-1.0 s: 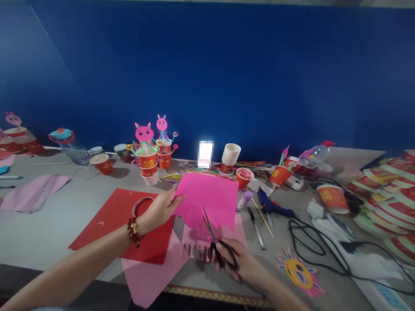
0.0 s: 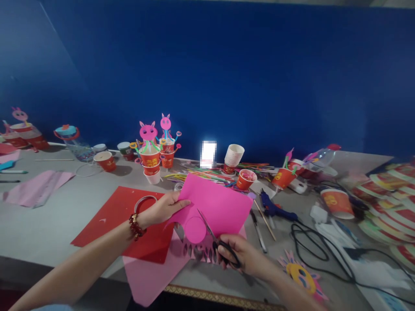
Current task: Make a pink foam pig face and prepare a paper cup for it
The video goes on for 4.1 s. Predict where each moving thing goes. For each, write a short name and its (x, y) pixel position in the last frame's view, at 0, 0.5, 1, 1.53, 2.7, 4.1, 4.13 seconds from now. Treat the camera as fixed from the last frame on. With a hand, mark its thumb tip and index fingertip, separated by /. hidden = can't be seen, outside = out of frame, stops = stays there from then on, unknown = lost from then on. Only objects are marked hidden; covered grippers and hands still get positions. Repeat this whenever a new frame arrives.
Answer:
pink foam circle: (195, 229) (195, 231) (195, 231) (194, 233) (200, 217) stops
left hand: (191, 201)/(187, 209) (191, 202)/(189, 208) (192, 202)/(190, 207) (193, 203)/(190, 209) (185, 187)/(191, 193) (199, 214)/(184, 221) (199, 214)/(184, 221)
right hand: (217, 246)/(218, 259) (215, 248)/(219, 260) (217, 248)/(221, 261) (216, 250)/(221, 262) (216, 239)/(224, 251) stops

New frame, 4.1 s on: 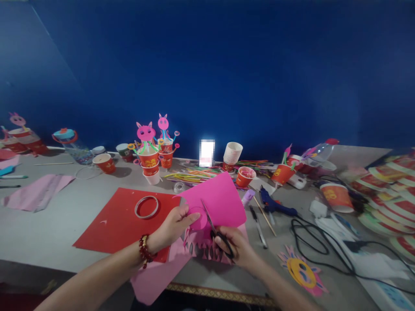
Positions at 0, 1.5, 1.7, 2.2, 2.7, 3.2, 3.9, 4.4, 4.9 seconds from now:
bright pink foam sheet: (217, 203) (216, 206) (216, 206) (219, 208) (219, 208) (220, 208) (223, 210) stops
left hand: (198, 212)/(184, 220) (201, 212)/(188, 221) (200, 213)/(186, 221) (201, 213)/(185, 219) (202, 213)/(188, 219) (203, 211)/(198, 218) (204, 212)/(196, 223) (206, 212)/(200, 223) (205, 211)/(195, 219)
right hand: (214, 237)/(222, 247) (217, 234)/(224, 243) (216, 235)/(223, 243) (216, 236)/(227, 242) (217, 237)/(228, 241) (218, 235)/(227, 243) (217, 235)/(226, 243) (218, 234)/(226, 242) (219, 234)/(229, 240)

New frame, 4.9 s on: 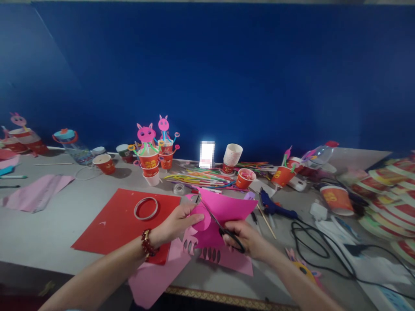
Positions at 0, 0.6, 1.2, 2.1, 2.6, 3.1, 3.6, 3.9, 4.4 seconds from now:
black-handled scissors: (221, 228) (221, 226) (221, 217) (211, 218) stops
bright pink foam sheet: (224, 213) (224, 213) (211, 232) (201, 236) (201, 237) (201, 237) (202, 238) (202, 239) (198, 241)
pink foam circle: (202, 219) (203, 215) (205, 204) (197, 208) stops
left hand: (205, 213)/(195, 221) (205, 212)/(204, 218) (208, 199)/(208, 204) (199, 205)/(201, 206) (199, 205)/(199, 207) stops
right hand: (219, 236)/(229, 242) (221, 233)/(226, 242) (222, 219)/(223, 234) (209, 219)/(213, 230) (209, 219)/(214, 230) (210, 220)/(215, 230) stops

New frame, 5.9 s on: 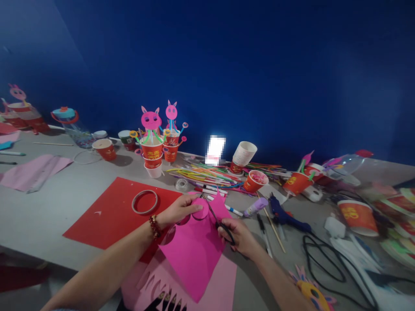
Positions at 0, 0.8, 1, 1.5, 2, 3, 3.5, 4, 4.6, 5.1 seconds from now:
black-handled scissors: (218, 223) (217, 223) (218, 223) (218, 223) (218, 223) (219, 223) (219, 223) (221, 219) (227, 216) (236, 215)
bright pink foam sheet: (196, 248) (194, 249) (194, 249) (194, 250) (194, 251) (194, 251) (194, 251) (193, 247) (195, 236) (198, 223)
pink foam circle: (200, 208) (200, 208) (200, 208) (199, 207) (200, 208) (199, 207) (199, 207) (197, 203) (196, 199) (202, 193)
right hand: (215, 226)/(220, 236) (215, 226)/(220, 237) (215, 226)/(221, 237) (214, 228)/(220, 237) (215, 226)/(220, 238) (215, 228)/(223, 237) (215, 228)/(223, 237) (217, 223)/(221, 231) (221, 217)/(223, 221) (232, 219)/(228, 216)

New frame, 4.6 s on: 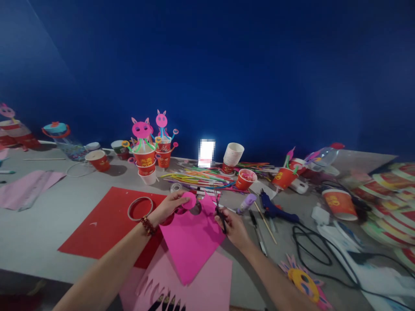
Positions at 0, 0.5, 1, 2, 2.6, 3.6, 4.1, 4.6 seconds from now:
black-handled scissors: (220, 214) (225, 211) (214, 230) (217, 215) (226, 223) (230, 224) stops
bright pink foam sheet: (193, 238) (194, 225) (114, 216) (119, 219) stops
pink foam circle: (189, 200) (193, 193) (82, 238) (191, 253) (196, 225) (199, 232) stops
white marker with blue tip: (230, 208) (230, 208) (230, 208) (230, 208) (230, 208) (210, 199) (220, 214) (234, 253)
left hand: (192, 198)/(191, 199) (195, 190)/(193, 196) (91, 233)/(97, 225) (192, 247)/(198, 242) (192, 223)/(197, 208) (191, 216)/(193, 208) (202, 228)/(198, 230) (207, 262)/(196, 281)
right hand: (215, 216)/(217, 220) (224, 216)/(221, 214) (209, 240)/(206, 237) (220, 224)/(224, 222) (231, 235)/(234, 232) (217, 211)/(214, 207) (206, 213)/(208, 221) (216, 246)/(214, 263)

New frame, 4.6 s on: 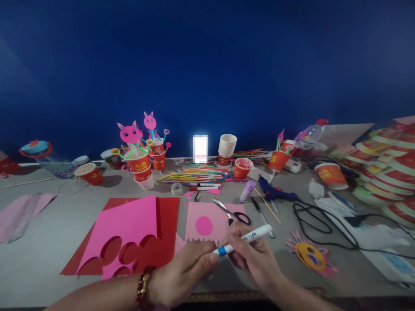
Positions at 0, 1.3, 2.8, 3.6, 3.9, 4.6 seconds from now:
white marker with blue tip: (244, 240) (217, 213) stops
left hand: (220, 254)/(211, 275) (202, 249)/(207, 237) stops
right hand: (226, 237)/(227, 254) (210, 215)/(211, 222) stops

